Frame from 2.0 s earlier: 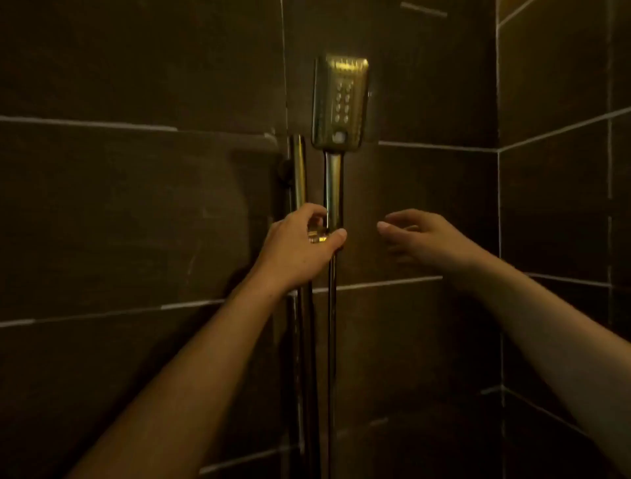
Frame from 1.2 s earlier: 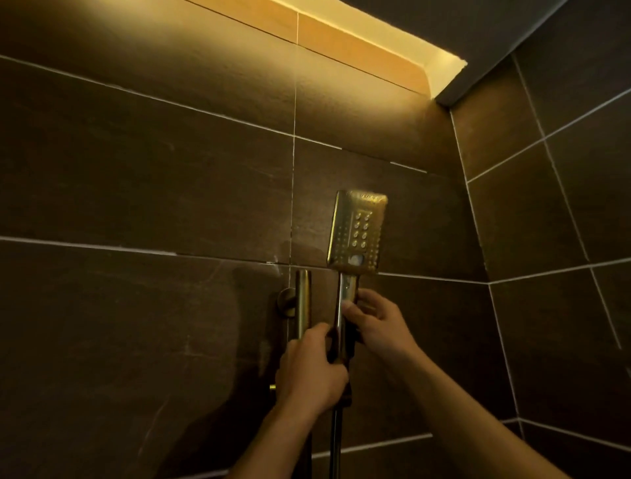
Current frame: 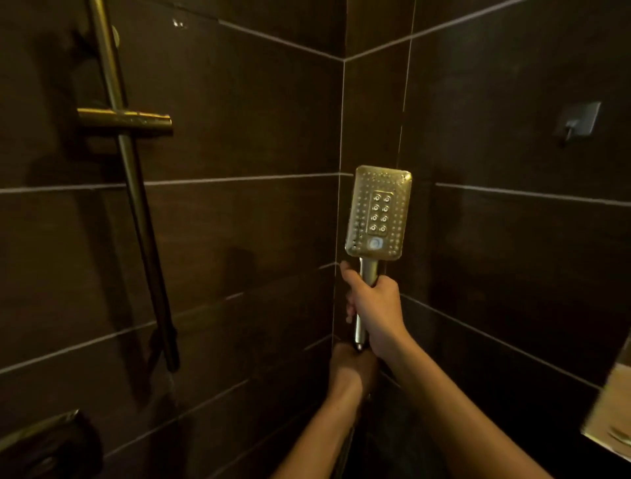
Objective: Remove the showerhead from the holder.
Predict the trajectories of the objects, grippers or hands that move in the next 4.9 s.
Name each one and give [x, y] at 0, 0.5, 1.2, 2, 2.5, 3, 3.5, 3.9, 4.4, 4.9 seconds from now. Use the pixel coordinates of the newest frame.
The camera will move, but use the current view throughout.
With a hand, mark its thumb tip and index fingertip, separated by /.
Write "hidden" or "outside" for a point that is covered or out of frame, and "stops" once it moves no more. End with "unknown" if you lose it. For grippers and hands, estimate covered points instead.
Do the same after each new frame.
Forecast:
rectangular metal handheld showerhead: [376, 239] [378, 298] [252, 305] [235, 305] [238, 310] [219, 302] [219, 299] [213, 298] [204, 308] [181, 299]
flexible metal shower hose: [345, 452] outside outside outside outside outside outside outside outside outside
left hand: [374, 342]/[372, 350] [380, 415]/[374, 413] [305, 397]/[299, 410] [281, 399]/[275, 398] [274, 400]/[259, 399] [279, 391]/[272, 391] [280, 382]/[266, 391] [271, 388]/[264, 387] [262, 385]/[252, 382] [265, 390]/[271, 396]
right hand: [342, 267]/[345, 284] [333, 323]/[326, 337] [257, 344]/[279, 322] [259, 340]/[246, 331] [252, 337]/[247, 328] [255, 329]/[252, 317] [247, 338]/[255, 314] [250, 335]/[245, 309] [220, 346]/[242, 315] [241, 329]/[230, 314]

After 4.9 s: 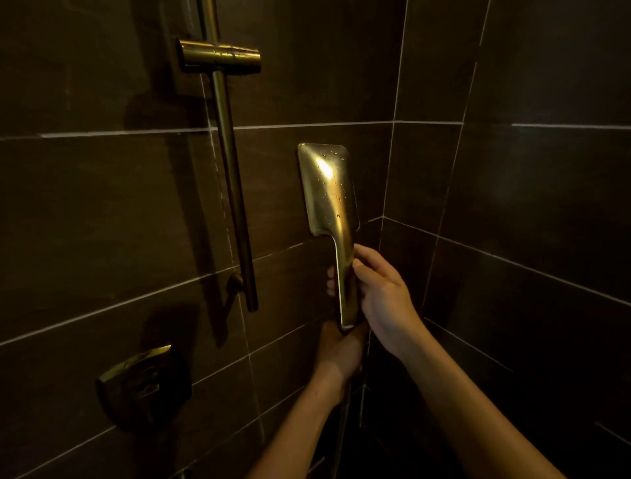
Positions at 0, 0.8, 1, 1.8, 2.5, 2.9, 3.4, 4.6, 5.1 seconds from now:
rectangular metal handheld showerhead: [335, 219] [365, 222] [354, 224] [367, 226] [346, 222] [353, 224] [366, 231] [347, 229] [389, 222]
flexible metal shower hose: [341, 435] [341, 436] [346, 437] [345, 439] [347, 439] [343, 443] [343, 446] [338, 447] [337, 439]
left hand: [372, 315]/[378, 320] [375, 316]/[372, 318] [372, 324]/[372, 328] [376, 318]/[374, 323] [376, 325]/[375, 325] [377, 323]/[383, 326] [375, 325]/[373, 327] [372, 333]/[371, 337] [375, 324]/[365, 325]
right hand: [353, 260]/[339, 247] [360, 266]/[349, 246] [331, 281]/[345, 252] [359, 273]/[350, 253] [345, 269]/[356, 244] [358, 265]/[344, 252] [341, 273]/[343, 256] [347, 269]/[338, 260] [372, 258]/[360, 243]

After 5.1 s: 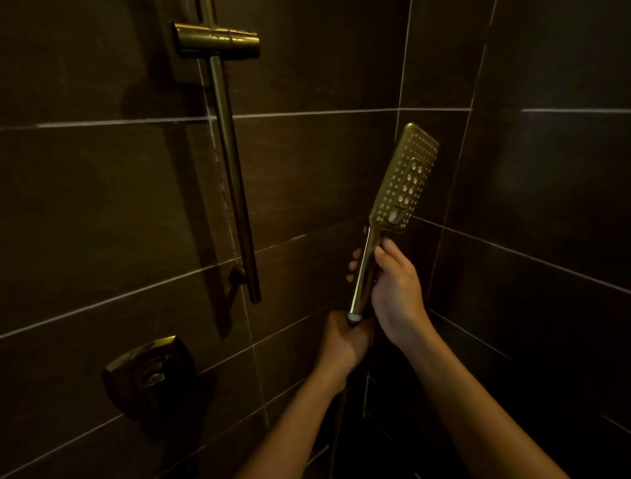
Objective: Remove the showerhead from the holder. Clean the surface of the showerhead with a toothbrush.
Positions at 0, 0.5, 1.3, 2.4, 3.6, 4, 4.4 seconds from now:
rectangular metal handheld showerhead: [392, 211] [385, 213] [359, 198] [388, 216] [347, 110] [345, 110] [346, 121]
flexible metal shower hose: [338, 430] [334, 413] [333, 380] [308, 348] [289, 176] [264, 146] [270, 142]
left hand: [377, 316]/[367, 317] [371, 306]/[372, 305] [375, 289]/[374, 301] [340, 280]/[349, 260] [289, 36]/[286, 3] outside [266, 14]/outside
right hand: [375, 249]/[362, 234] [359, 244]/[354, 228] [347, 221]/[344, 230] [388, 232]/[381, 221] [342, 138]/[330, 132] [340, 137]/[327, 133] [338, 146]/[328, 142]

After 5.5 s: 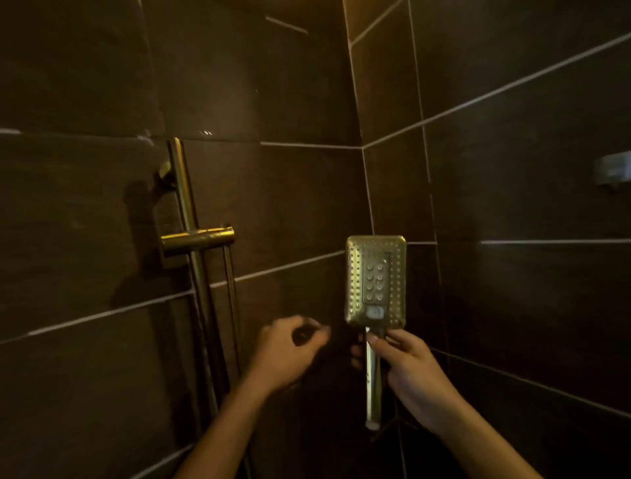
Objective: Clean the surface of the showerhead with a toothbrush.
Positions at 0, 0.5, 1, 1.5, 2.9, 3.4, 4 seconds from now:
rectangular metal handheld showerhead: [375, 310] [544, 386] outside outside outside outside outside
left hand: [329, 330]/[326, 328] outside/[554, 475] outside outside outside outside outside
right hand: [372, 340]/[359, 333] [534, 421]/[528, 428] outside outside outside outside outside

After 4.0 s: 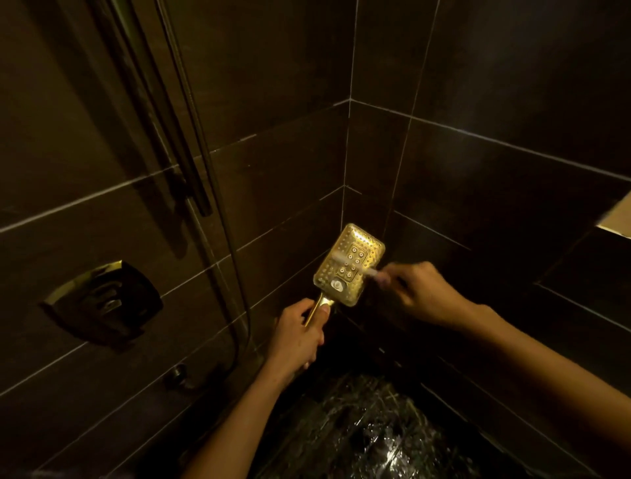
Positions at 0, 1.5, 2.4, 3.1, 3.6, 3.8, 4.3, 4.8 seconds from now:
white toothbrush: [370, 273] [375, 286] [397, 265] [401, 284] [403, 272] [399, 270] [400, 271] [402, 261]
left hand: [327, 305]/[330, 314] [331, 301]/[335, 311] [334, 306]/[337, 313] [339, 310]/[342, 320] [334, 309]/[335, 323] stops
right hand: [380, 275]/[381, 288] [382, 292]/[386, 306] [393, 267]/[397, 282] [398, 283]/[402, 296] [400, 275]/[405, 289] [397, 274]/[402, 288] [398, 275]/[402, 290] [401, 268]/[406, 283]

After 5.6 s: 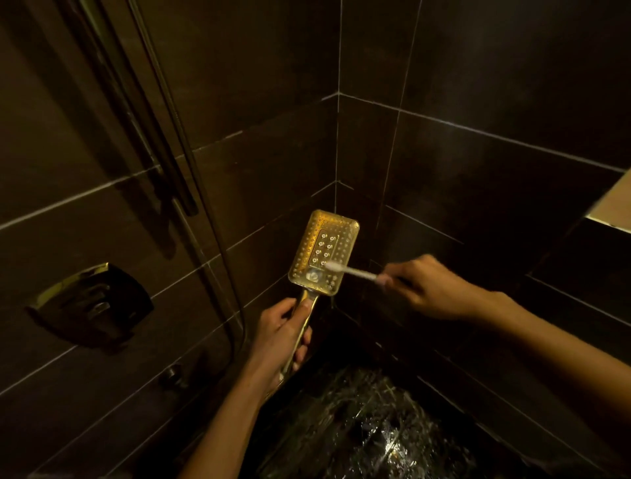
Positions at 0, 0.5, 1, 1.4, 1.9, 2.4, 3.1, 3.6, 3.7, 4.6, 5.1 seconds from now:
rectangular metal handheld showerhead: [314, 273] [314, 272] [316, 274] [316, 276] [322, 279] [327, 282] [333, 280] [354, 275] [361, 275] [472, 253] [500, 241]
white toothbrush: [368, 276] [366, 277] [375, 261] [377, 249] [382, 250] [379, 246] [362, 266] [372, 288] [399, 255] [606, 229] outside
left hand: [310, 300]/[315, 313] [311, 299]/[316, 312] [313, 300]/[317, 315] [313, 302]/[318, 314] [317, 304]/[322, 316] [321, 306]/[326, 319] [325, 304]/[330, 313] [347, 300]/[350, 313] [354, 301]/[358, 313] [474, 278]/[475, 296] [499, 267]/[506, 284]
right hand: [379, 276]/[385, 291] [378, 279]/[383, 291] [384, 264]/[391, 279] [386, 255]/[391, 269] [390, 257]/[398, 273] [385, 251]/[391, 266] [372, 268]/[377, 280] [384, 290]/[390, 302] [406, 261]/[411, 275] outside/[613, 233] outside

